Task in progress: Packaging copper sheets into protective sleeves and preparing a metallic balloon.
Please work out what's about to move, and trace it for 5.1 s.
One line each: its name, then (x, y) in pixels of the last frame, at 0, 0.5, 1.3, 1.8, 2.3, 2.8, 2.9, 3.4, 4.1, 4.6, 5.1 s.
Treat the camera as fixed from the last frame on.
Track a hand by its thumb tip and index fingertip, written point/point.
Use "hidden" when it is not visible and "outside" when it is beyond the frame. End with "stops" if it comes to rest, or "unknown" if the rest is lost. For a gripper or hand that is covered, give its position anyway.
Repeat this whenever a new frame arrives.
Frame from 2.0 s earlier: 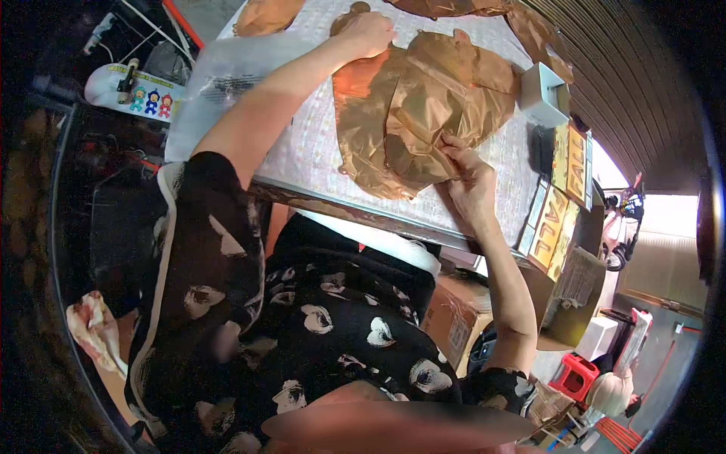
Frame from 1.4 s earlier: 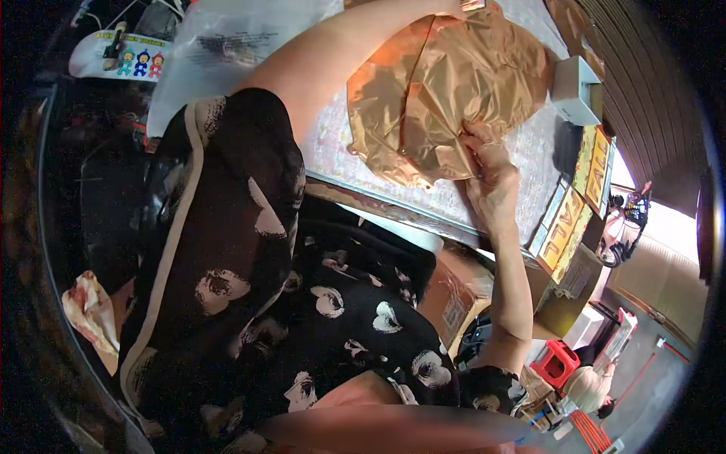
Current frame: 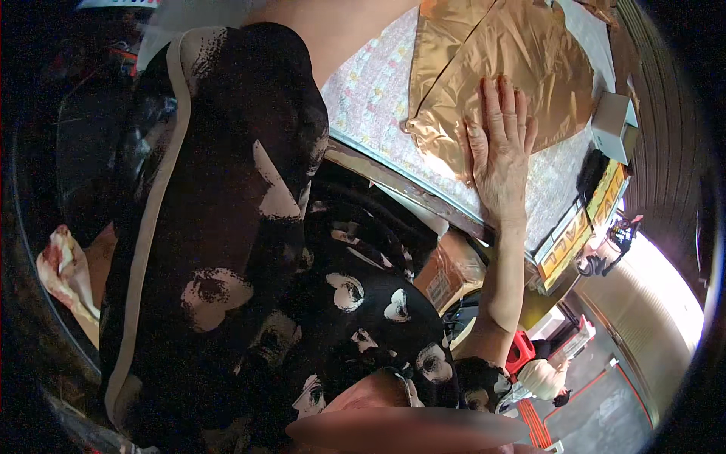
copper foil balloon: (625, 62) (625, 62) (625, 62) (625, 62) (625, 62) (625, 62) (625, 62) (627, 93) (612, 100) (620, 98) (615, 65)
left hand: outside outside (484, 12)/outside (482, 21)/outside (484, 30)/(492, 10) (478, 35)/(482, 12) (481, 31)/(488, 12) (629, 153)/(628, 147) (626, 122)/(626, 118) (637, 116)/(633, 105) unknown
right hand: (470, 122)/(488, 82) (463, 119)/(478, 78) (466, 122)/(485, 83) (463, 119)/(481, 81) (461, 122)/(479, 82) (459, 124)/(481, 86) (467, 133)/(495, 93) (562, 264)/(574, 254) (584, 254)/(590, 243) (634, 133)/(641, 126) (610, 116)/(607, 108)

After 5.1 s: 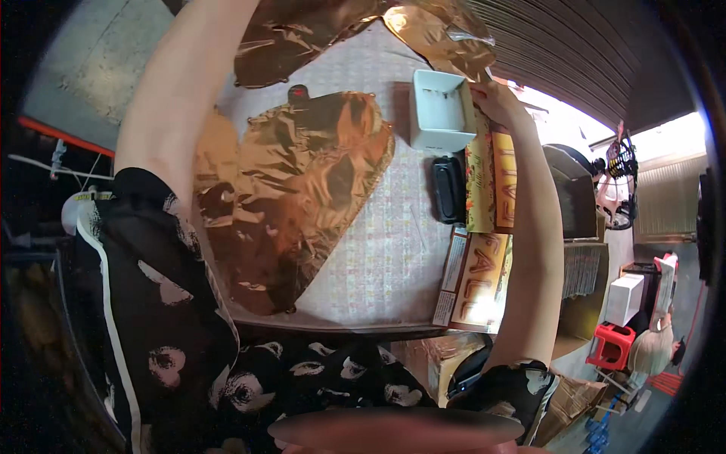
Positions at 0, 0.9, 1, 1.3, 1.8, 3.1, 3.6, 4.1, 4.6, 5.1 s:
copper foil balloon: (445, 36) (307, 169) (309, 176) (302, 191) (288, 217) (288, 213) stops
right hand: (475, 92)/(469, 87) (343, 216)/(340, 198) (338, 241)/(333, 225) (314, 281)/(306, 276) (294, 326)/(288, 289) (294, 199)/(293, 169) (288, 199)/(287, 169) (289, 199)/(285, 174) (285, 197)/(284, 169) (284, 203)/(281, 180)

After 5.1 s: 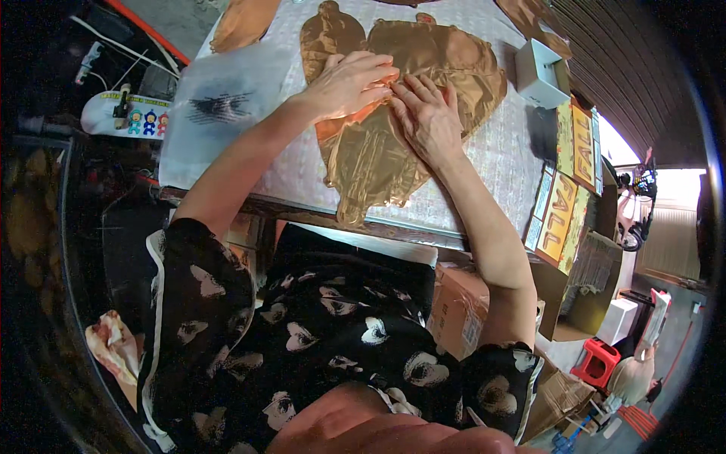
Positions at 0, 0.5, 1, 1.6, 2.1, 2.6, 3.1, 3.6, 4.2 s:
long copper foil balloon: (329, 59) (329, 59) (332, 84) (371, 74) (372, 78) (372, 91) (367, 99) stops
left hand: (383, 92)/(392, 72) (344, 73)/(339, 49) (331, 63)/(318, 58) (381, 65)/(375, 48) (365, 65)/(374, 50) (377, 80)/(391, 57) (381, 78)/(397, 59) (385, 91)/(399, 62) (386, 114)/(397, 60)

